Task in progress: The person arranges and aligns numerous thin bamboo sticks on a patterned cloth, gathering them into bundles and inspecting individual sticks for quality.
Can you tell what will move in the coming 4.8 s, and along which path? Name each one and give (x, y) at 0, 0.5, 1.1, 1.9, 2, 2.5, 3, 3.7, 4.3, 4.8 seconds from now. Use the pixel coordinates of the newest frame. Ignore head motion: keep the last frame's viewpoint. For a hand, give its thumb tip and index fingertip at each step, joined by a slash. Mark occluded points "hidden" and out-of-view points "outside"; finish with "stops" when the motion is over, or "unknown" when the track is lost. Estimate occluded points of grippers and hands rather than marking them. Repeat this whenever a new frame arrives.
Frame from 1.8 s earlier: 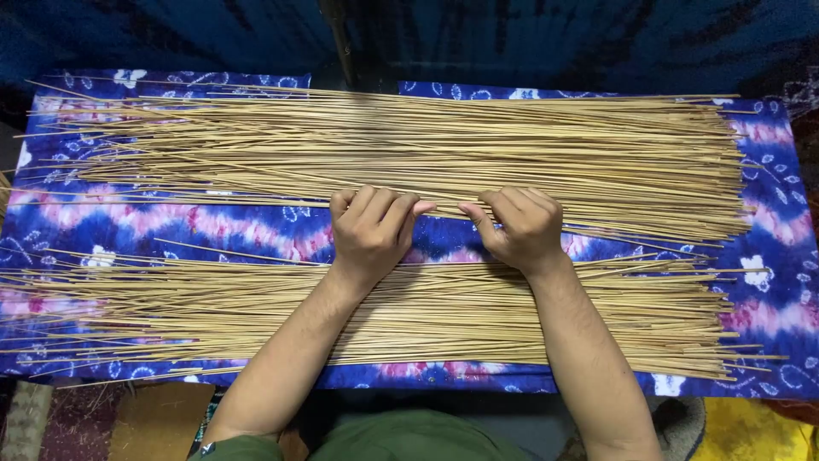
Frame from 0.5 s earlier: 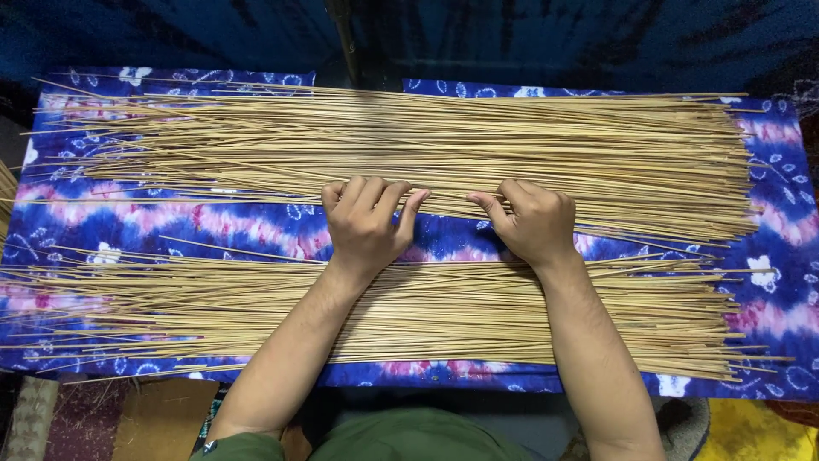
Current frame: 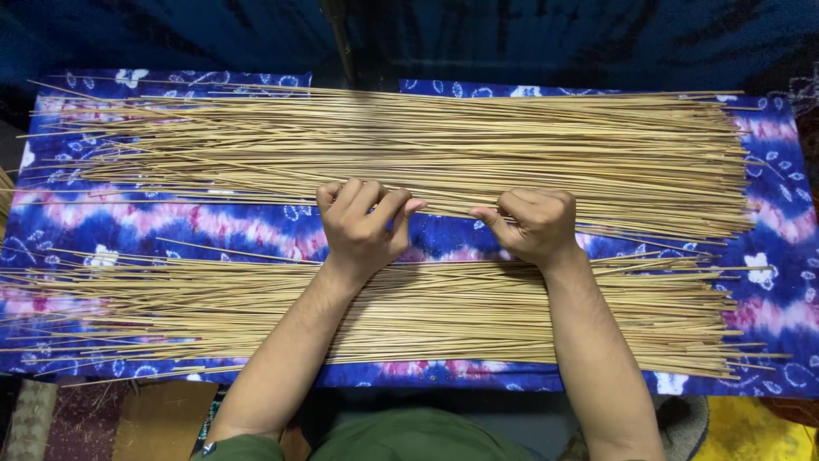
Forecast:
left hand: (418, 195)/(407, 199) (414, 190)/(406, 195) (410, 189)/(403, 195) (411, 191)/(404, 194) (411, 190)/(403, 193) (411, 186)/(403, 189) (415, 189)/(405, 192) (426, 197)/(417, 199) (430, 203)/(427, 206) (418, 197)/(414, 200)
right hand: (474, 207)/(510, 223) (476, 203)/(504, 218) (472, 201)/(505, 220) (471, 204)/(501, 218) (471, 202)/(501, 218) (474, 199)/(501, 217) (473, 202)/(503, 217) (463, 208)/(494, 218) (459, 218)/(492, 224) (475, 211)/(506, 220)

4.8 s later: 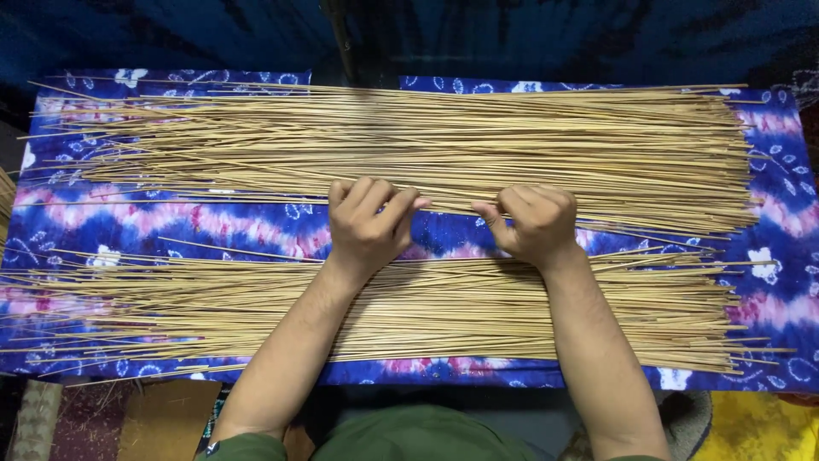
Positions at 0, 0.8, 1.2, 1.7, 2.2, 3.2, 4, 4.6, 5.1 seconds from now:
left hand: (419, 193)/(415, 196) (433, 202)/(435, 202) (421, 195)/(424, 196) (412, 193)/(419, 186) (407, 196)/(416, 188) (408, 197)/(412, 196) (413, 206)/(416, 208) stops
right hand: (477, 207)/(508, 215) (467, 203)/(489, 213) (477, 200)/(497, 208) (485, 195)/(502, 201) (490, 191)/(512, 203) (490, 198)/(515, 210) (477, 210)/(505, 220) stops

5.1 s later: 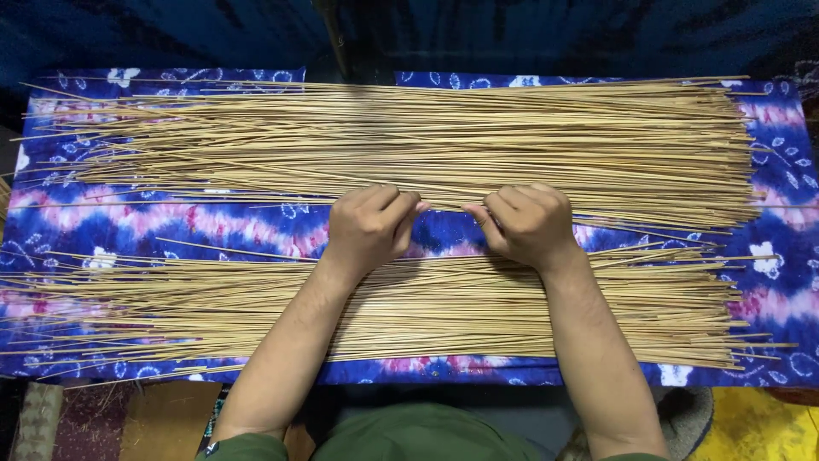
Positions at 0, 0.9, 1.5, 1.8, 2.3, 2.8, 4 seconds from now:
left hand: (415, 202)/(413, 202) (425, 209)/(427, 214) (426, 213)/(427, 221) (416, 199)/(414, 204) (423, 208)/(424, 213) (428, 209)/(430, 216) (404, 196)/(405, 204)
right hand: (474, 206)/(498, 216) (458, 211)/(480, 223) (457, 215)/(478, 226) (478, 198)/(497, 208) (467, 208)/(481, 215) (462, 211)/(475, 219) (482, 199)/(492, 205)

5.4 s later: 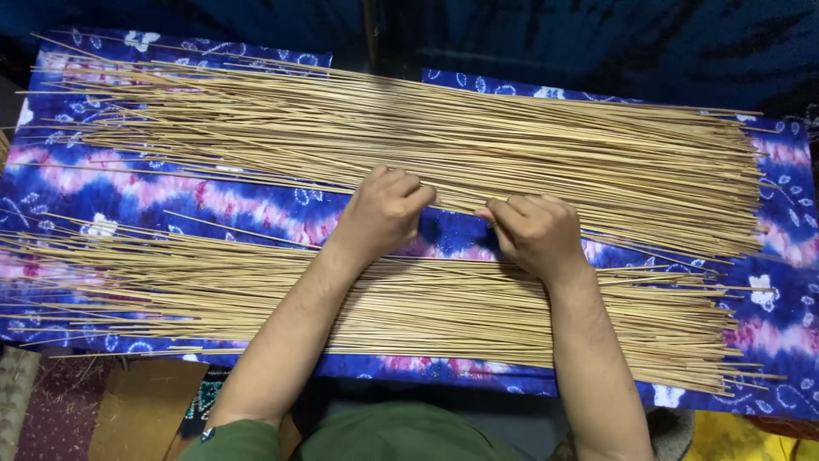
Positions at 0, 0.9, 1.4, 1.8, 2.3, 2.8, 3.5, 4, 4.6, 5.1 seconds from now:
thin bamboo stick: (454, 207) (455, 197) (456, 193) (457, 199) (455, 187) (449, 191) (452, 187) (453, 191) (456, 204) (459, 203)
left hand: (419, 198)/(426, 200) (414, 187)/(416, 191) (412, 185)/(413, 189) (423, 186)/(419, 192) (408, 176)/(402, 178) (403, 178)/(401, 184) (402, 172)/(400, 180) (401, 184)/(400, 188) (408, 201)/(407, 206) (420, 197)/(413, 205)
right hand: (490, 209)/(496, 211) (499, 201)/(504, 201) (503, 199)/(509, 198) (494, 204)/(502, 206) (506, 194)/(511, 193) (504, 200)/(507, 201) (506, 198)/(512, 202) (506, 199)/(512, 205) (497, 208)/(518, 220) (498, 208)/(525, 215)

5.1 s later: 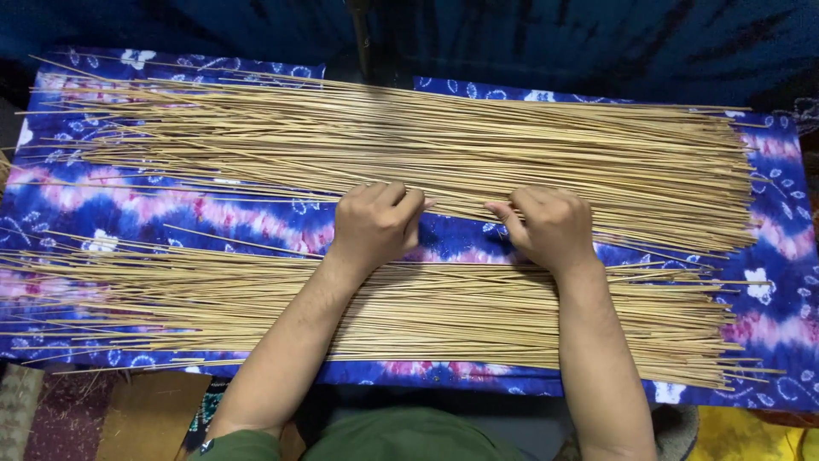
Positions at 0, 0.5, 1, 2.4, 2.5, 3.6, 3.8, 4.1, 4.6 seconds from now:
thin bamboo stick: (454, 204) (463, 220) (451, 195) (455, 216) (454, 207) (451, 217) (452, 209) (453, 217) (452, 217)
left hand: (415, 199)/(408, 207) (423, 218)/(437, 215) (401, 201)/(415, 200) (415, 210)/(421, 213) (406, 201)/(411, 206) (413, 209)/(420, 212) (412, 205)/(416, 208) (415, 215)/(423, 218) (413, 220)/(420, 219)
right hand: (492, 207)/(520, 214) (481, 220)/(511, 229) (494, 216)/(522, 225) (485, 216)/(509, 226) (494, 211)/(517, 216) (483, 212)/(499, 219) (487, 211)/(511, 219) (477, 217)/(504, 230) (476, 218)/(505, 230)

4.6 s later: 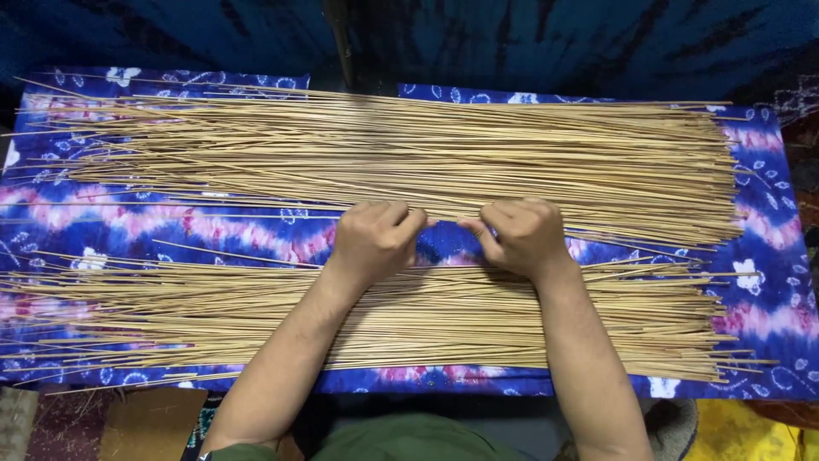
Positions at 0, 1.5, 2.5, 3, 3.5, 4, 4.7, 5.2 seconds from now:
thin bamboo stick: (443, 220) (444, 214) (444, 203) (446, 212) (446, 214) (442, 203) (443, 222) (439, 217)
left hand: (404, 225)/(411, 224) (398, 215)/(401, 220) (391, 203)/(390, 209) (399, 219)/(399, 223) (404, 218)/(404, 223) (388, 200)/(387, 207) (396, 222)/(396, 229) (391, 218)/(391, 221)
right hand: (467, 220)/(496, 231) (485, 213)/(512, 227) (497, 203)/(521, 218) (487, 212)/(511, 225) (483, 213)/(506, 226) (492, 207)/(514, 220) (478, 222)/(497, 233) (484, 218)/(500, 228)

